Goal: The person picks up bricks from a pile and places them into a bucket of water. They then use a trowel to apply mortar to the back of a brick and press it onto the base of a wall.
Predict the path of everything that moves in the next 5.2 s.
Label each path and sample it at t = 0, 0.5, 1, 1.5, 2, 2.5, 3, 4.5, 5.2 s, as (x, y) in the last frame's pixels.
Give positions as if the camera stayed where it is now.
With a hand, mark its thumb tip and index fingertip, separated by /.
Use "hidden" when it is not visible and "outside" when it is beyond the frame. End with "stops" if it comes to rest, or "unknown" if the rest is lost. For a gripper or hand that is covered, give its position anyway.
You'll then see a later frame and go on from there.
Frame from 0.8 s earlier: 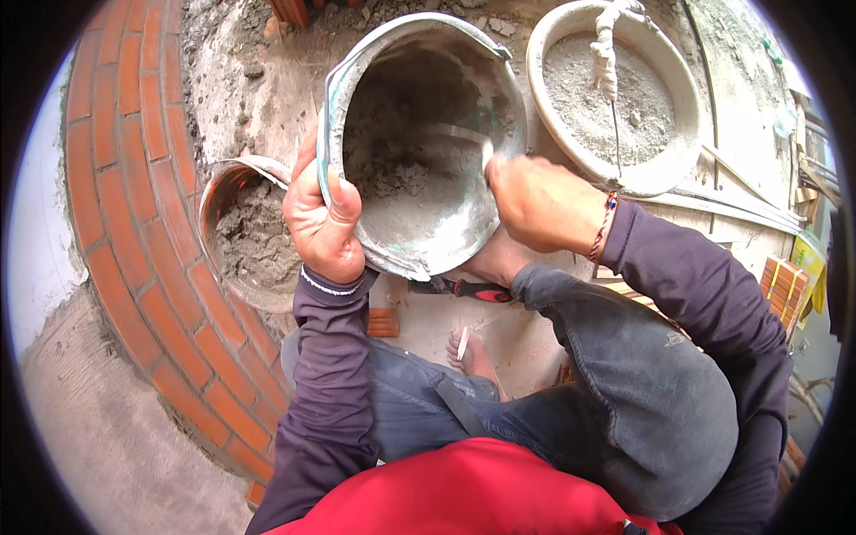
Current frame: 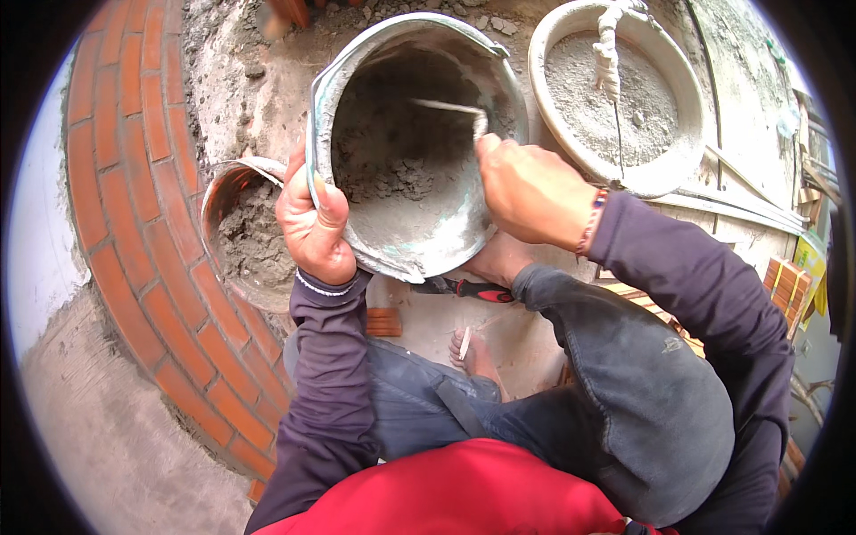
green plastic bucket: (417, 147) (401, 150) (411, 153) (418, 157) (420, 144) (423, 147) (425, 157) (429, 154) (437, 161)
wooden-handled trowel: (473, 116) (447, 191) (442, 178) (445, 145) (461, 172) (479, 134) (496, 153) (497, 152) (491, 156)
left hand: (325, 187)/(317, 128) (283, 192)/(305, 136) (312, 187)/(333, 138) (338, 184)/(356, 155) (337, 170)/(356, 147) (391, 168)/(391, 163) (429, 191)/(415, 162) (376, 196)/(378, 191) (399, 201)/(401, 167)
right hand: (491, 175)/(500, 166) (494, 238)/(499, 226) (508, 211)/(501, 179) (506, 197)/(493, 176) (523, 221)/(514, 201) (522, 203)/(516, 189) (519, 204)/(534, 205) (523, 217)/(529, 208) (525, 198)/(529, 193)

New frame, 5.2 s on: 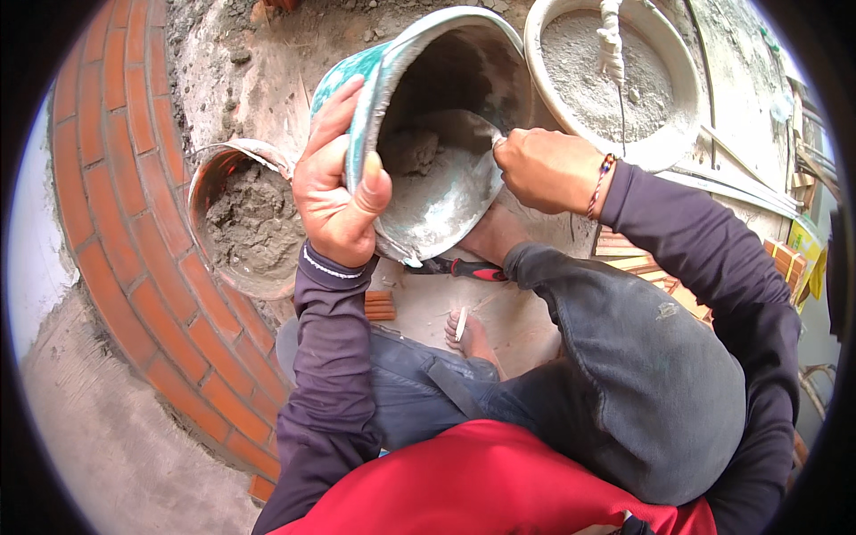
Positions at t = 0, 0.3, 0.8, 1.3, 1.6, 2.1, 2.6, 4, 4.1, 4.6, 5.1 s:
green plastic bucket: (428, 131) (426, 130) (344, 50) (272, 81) stops
wooden-handled trowel: (481, 131) (449, 172) (451, 92) outside outside outside (256, 48) (242, 443) (246, 450) (228, 484) (276, 475)
ribbed orange brick tile: (379, 305) (379, 305) (379, 305) (379, 305) (379, 305) (331, 305) (298, 356) (266, 464) (267, 463) (273, 485) (273, 460)
left hand: (389, 172)/(390, 140) (367, 170)/(374, 138) (222, 125)/(246, 84) (152, 216)/(169, 194) (379, 378)/(373, 367) (346, 280)/(345, 316) (300, 344)/(298, 341) (272, 440)/(242, 412) (271, 438)/(240, 412) (274, 456)/(242, 437) (273, 438)/(242, 412)
right hand: (517, 174)/(522, 168) (480, 209)/(493, 196) (507, 147)/(513, 148) (524, 15)/(512, 26) outside unknown

